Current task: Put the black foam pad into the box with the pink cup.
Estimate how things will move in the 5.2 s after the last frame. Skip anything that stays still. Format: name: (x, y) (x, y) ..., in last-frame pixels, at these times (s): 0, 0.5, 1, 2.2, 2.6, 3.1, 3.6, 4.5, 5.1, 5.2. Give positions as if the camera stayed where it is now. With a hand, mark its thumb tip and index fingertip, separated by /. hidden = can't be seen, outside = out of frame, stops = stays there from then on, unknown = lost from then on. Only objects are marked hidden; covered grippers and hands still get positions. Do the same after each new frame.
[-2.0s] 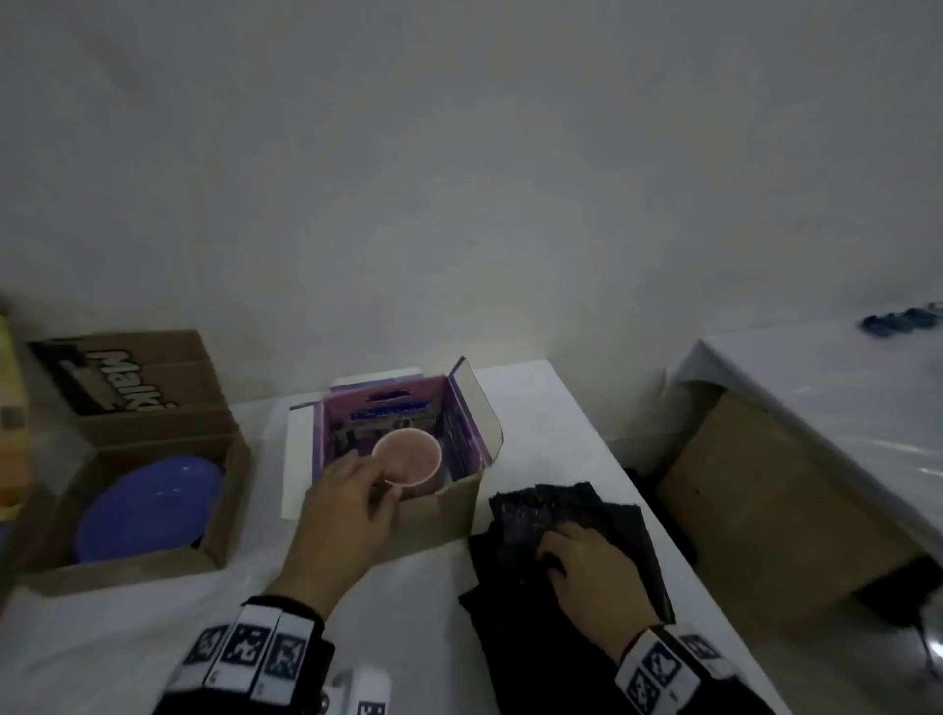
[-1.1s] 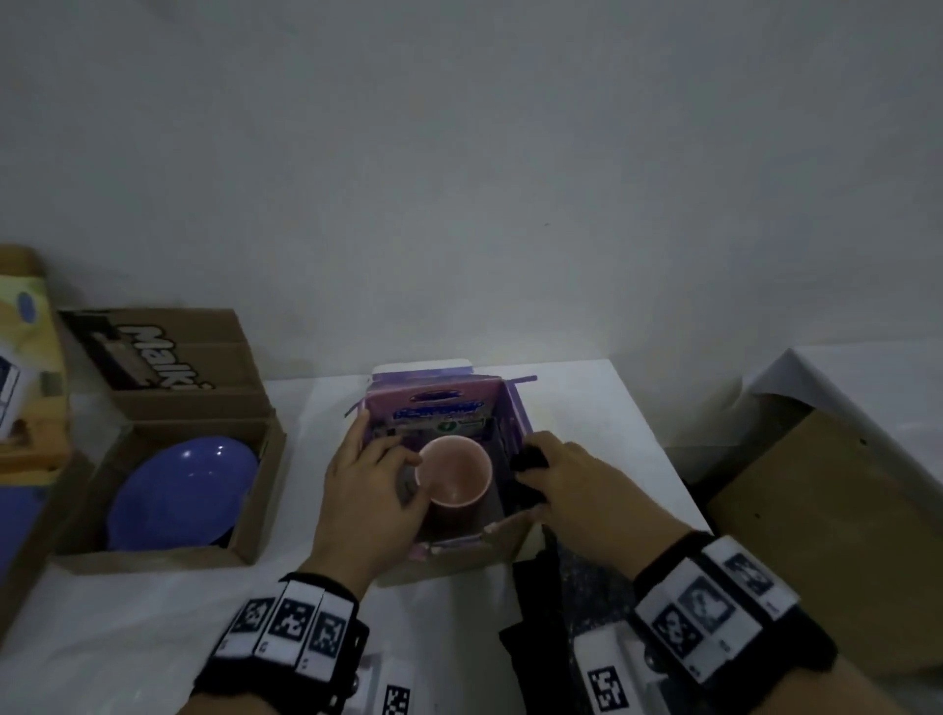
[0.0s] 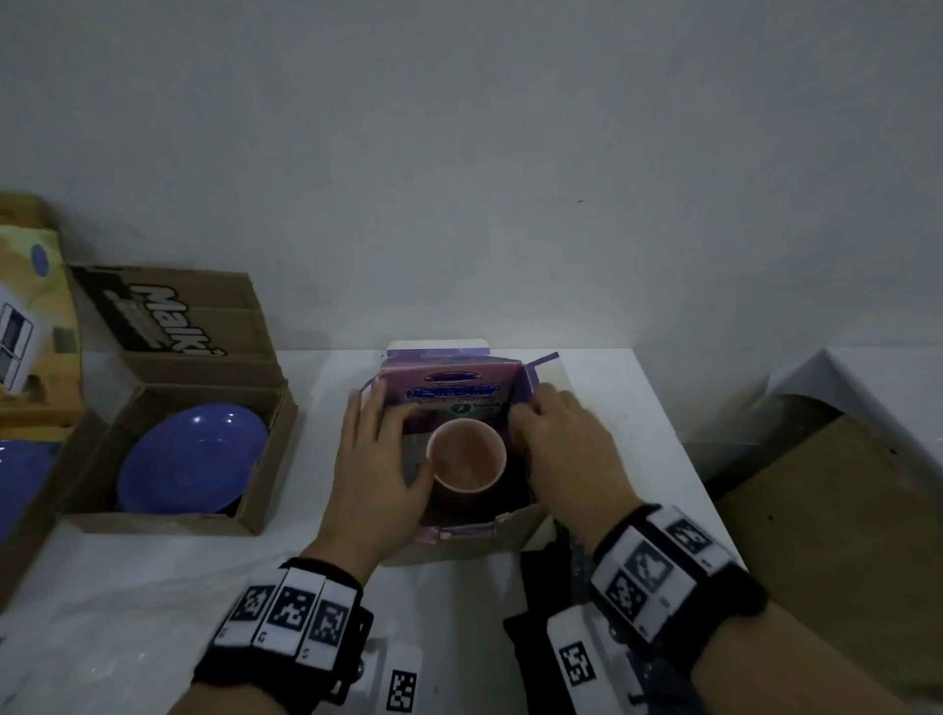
black foam pad: hidden (604, 582) (626, 567) (564, 437) (555, 418) (422, 502) (416, 514) (437, 521) (441, 527) (441, 527)
black foam pad: hidden hidden hidden hidden hidden (652, 548) hidden hidden (633, 578) (628, 578)
left hand: (429, 454)/(425, 406) (460, 497)/(437, 409) (461, 580)/(463, 508) (426, 427)/(421, 402) (396, 426)/(408, 387) (376, 428)/(381, 385) (375, 427)/(383, 385) (380, 438)/(383, 383) (386, 445)/(381, 382) (385, 445)/(383, 383)
right hand: (534, 453)/(518, 433) (570, 444)/(579, 456) (611, 590)/(611, 572) (584, 436)/(590, 404) (569, 455)/(566, 438) (419, 525)/(424, 540) (432, 503)/(419, 500) (460, 534)/(478, 536) (572, 597)/(622, 549) (568, 607)/(606, 565)

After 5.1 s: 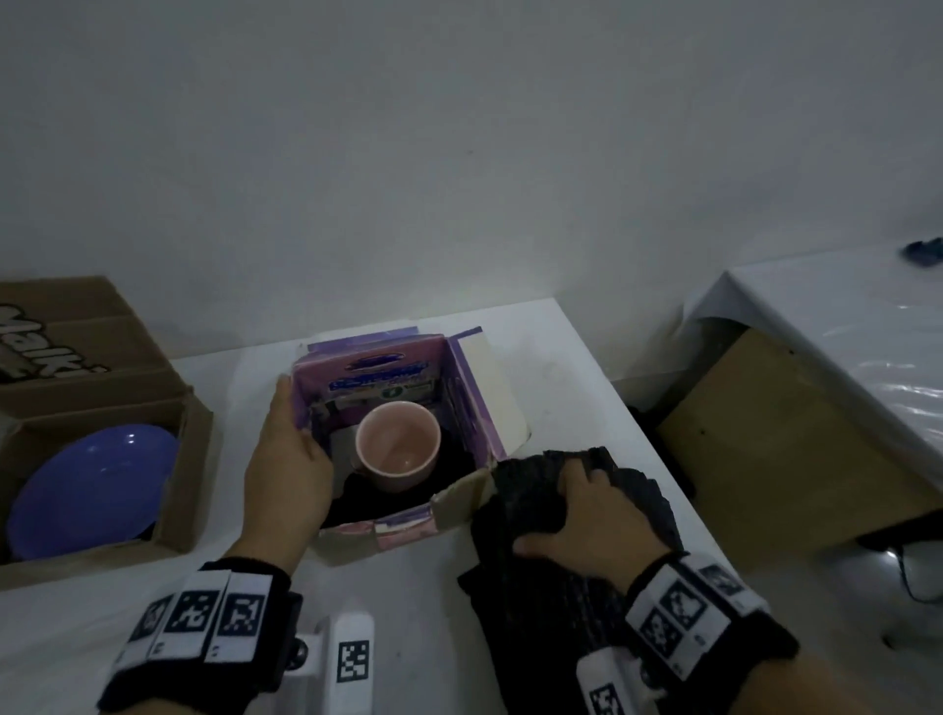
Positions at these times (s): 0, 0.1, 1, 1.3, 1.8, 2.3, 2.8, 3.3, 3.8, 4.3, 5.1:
black foam pad: (567, 509) (564, 510) (451, 427) (432, 287) (379, 402) (382, 404) (368, 401) (396, 397) (396, 397) (396, 397) hidden
black foam pad: hidden hidden hidden hidden hidden hidden hidden hidden (553, 515) (539, 516) (439, 388)
right hand: (514, 539)/(558, 485) (513, 549)/(545, 503) (462, 425)/(458, 389) (451, 347)/(436, 325) (378, 425)/(405, 398) (356, 423)/(398, 404) (337, 402)/(388, 392) (433, 384)/(425, 346) (526, 560)/(527, 501) (528, 527)/(517, 499) (466, 373)/(432, 352)

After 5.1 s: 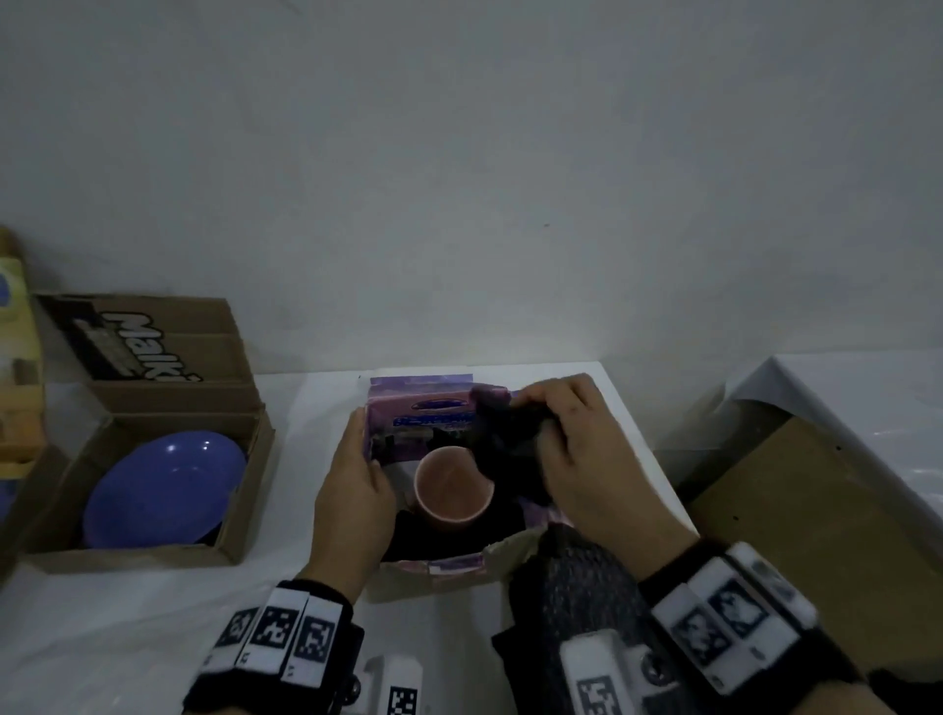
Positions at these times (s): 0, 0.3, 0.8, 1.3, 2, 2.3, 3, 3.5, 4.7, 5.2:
black foam pad: (511, 439) (477, 483) (394, 463) (393, 468) (395, 467) (395, 467) (395, 467) (395, 467) hidden hidden
black foam pad: hidden hidden hidden hidden (598, 596) (611, 595) (569, 461) (523, 388) (404, 535) (406, 534)
left hand: (374, 462)/(380, 402) (375, 461)/(374, 401) (369, 444)/(363, 400) (365, 445)/(362, 401) (370, 460)/(377, 405) (371, 460)/(376, 403) (371, 457)/(379, 404) (361, 437)/(368, 405) stops
right hand: (542, 429)/(512, 405) (488, 483)/(459, 455) (397, 447)/(377, 427) (377, 478)/(389, 490) (565, 550)/(601, 545) (571, 590)/(589, 591) (527, 483)/(569, 407) (472, 421)/(452, 393) (408, 538)/(394, 540) (406, 545)/(418, 558)

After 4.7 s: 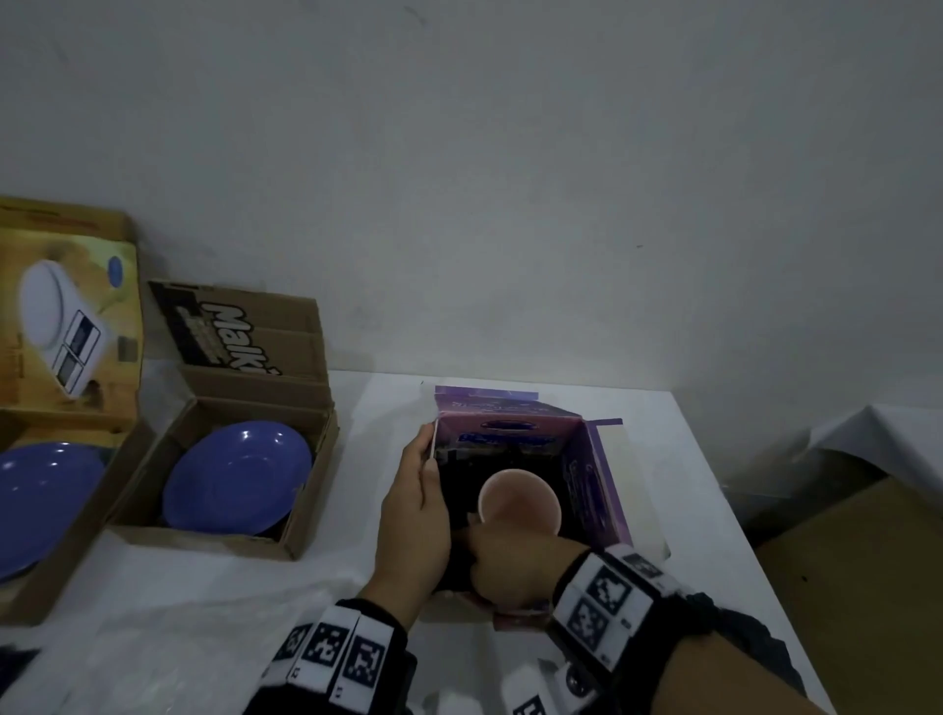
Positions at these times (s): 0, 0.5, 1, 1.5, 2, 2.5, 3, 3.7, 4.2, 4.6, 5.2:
black foam pad: (464, 560) (467, 560) (496, 572) (496, 572) (496, 572) (496, 572) hidden hidden hidden hidden hidden
black foam pad: hidden hidden (625, 627) (696, 654) (741, 597) (582, 427) (541, 466) (553, 469) (564, 481) (564, 481) hidden
black foam pad: hidden hidden hidden hidden (717, 703) (717, 703) (717, 703) (717, 703) (717, 703) (726, 703) (678, 457)
left hand: (431, 455)/(437, 418) (434, 458)/(438, 418) (440, 510)/(460, 475) (445, 510)/(452, 450) (453, 481)/(468, 455) (459, 469)/(467, 444) (450, 477)/(481, 452) (448, 480)/(471, 455) (453, 490)/(463, 476) (453, 488)/(469, 461) (427, 440)/(438, 414)
right hand: (469, 565)/(452, 563) (468, 573)/(475, 586) (593, 501)/(591, 481) (626, 649)/(682, 632) (734, 611)/(732, 619) (575, 469)/(562, 417) (489, 464)/(522, 483) (517, 434)/(536, 459) (623, 465)/(627, 484) (604, 681)/(639, 652) (594, 519)/(582, 503)

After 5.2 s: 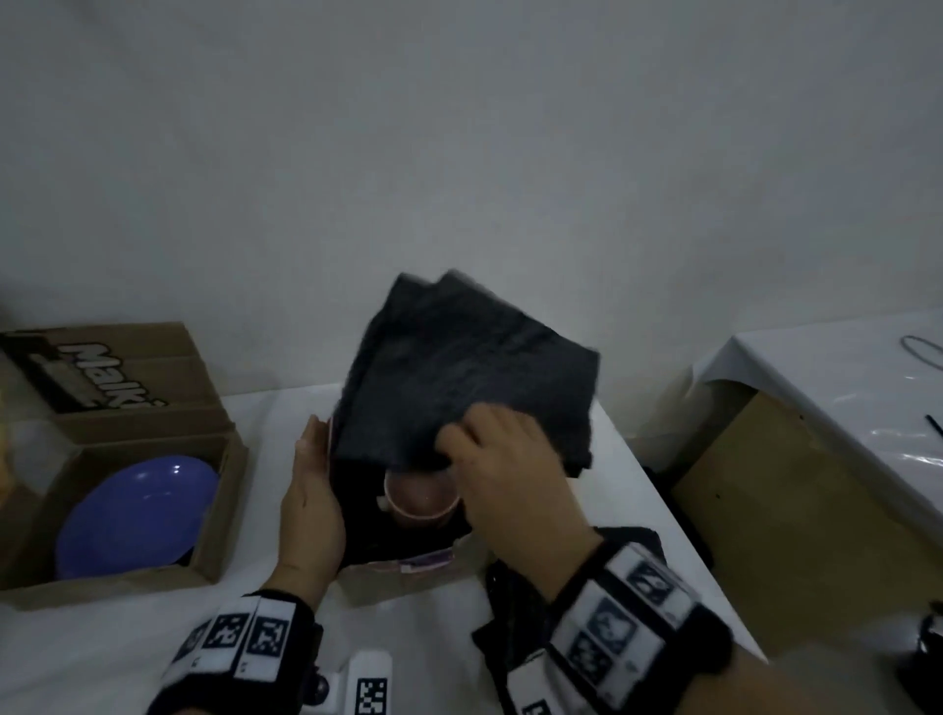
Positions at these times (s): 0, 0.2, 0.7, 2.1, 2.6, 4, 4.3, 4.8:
black foam pad: (464, 380) (418, 455) (415, 447) (420, 468) (418, 474) (412, 476) (419, 476) (424, 479)
left hand: (305, 430)/(326, 409) (317, 430)/(314, 409) (449, 446)/(430, 388) (454, 473)/(407, 409) (448, 498)/(398, 439) (467, 510)/(467, 461) (452, 532)/(463, 442) (391, 541)/(445, 434)
right hand: (459, 463)/(452, 454) (426, 524)/(398, 496) (504, 424)/(501, 400) (502, 432)/(515, 414) stops

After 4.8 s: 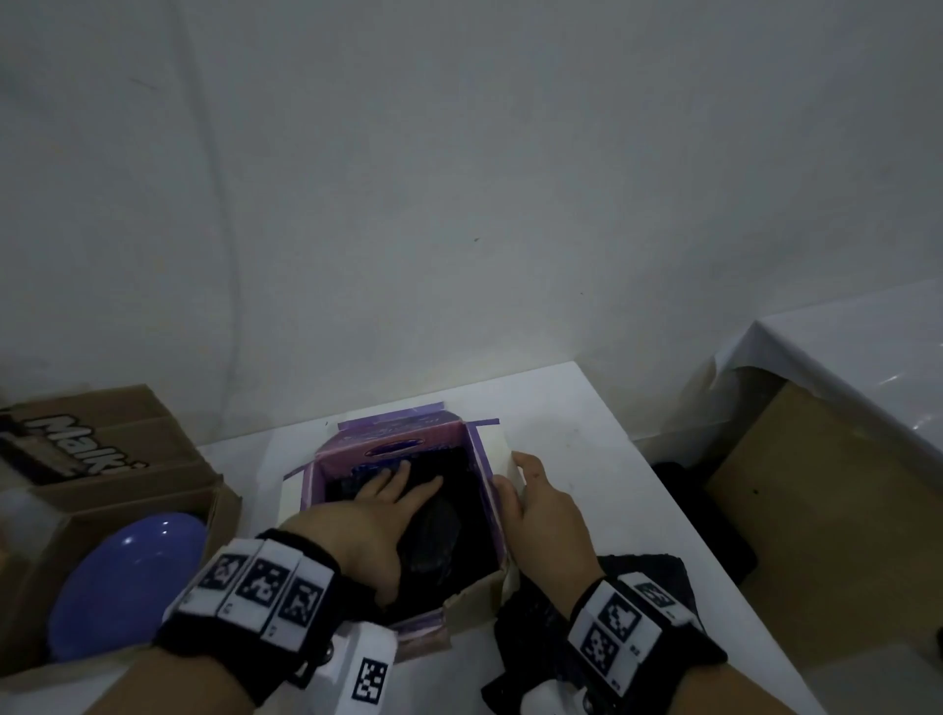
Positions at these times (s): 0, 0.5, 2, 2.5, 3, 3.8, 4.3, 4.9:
black foam pad: (589, 612) (589, 612) (589, 612) (604, 637) (613, 603) (416, 510) (418, 517) (419, 519)
left hand: (384, 600)/(438, 471) (420, 578)/(453, 465) (370, 558)/(386, 460) (345, 537)/(347, 465) (336, 535)/(337, 466) (309, 506)/(308, 461) (341, 539)/(320, 459) (333, 554)/(313, 462)
right hand: (497, 473)/(512, 447) (497, 474)/(510, 449) (498, 477)/(511, 455) outside/(531, 653) (588, 619)/(571, 610) (337, 600)/(351, 548) (366, 590)/(366, 477) (432, 551)/(382, 473)

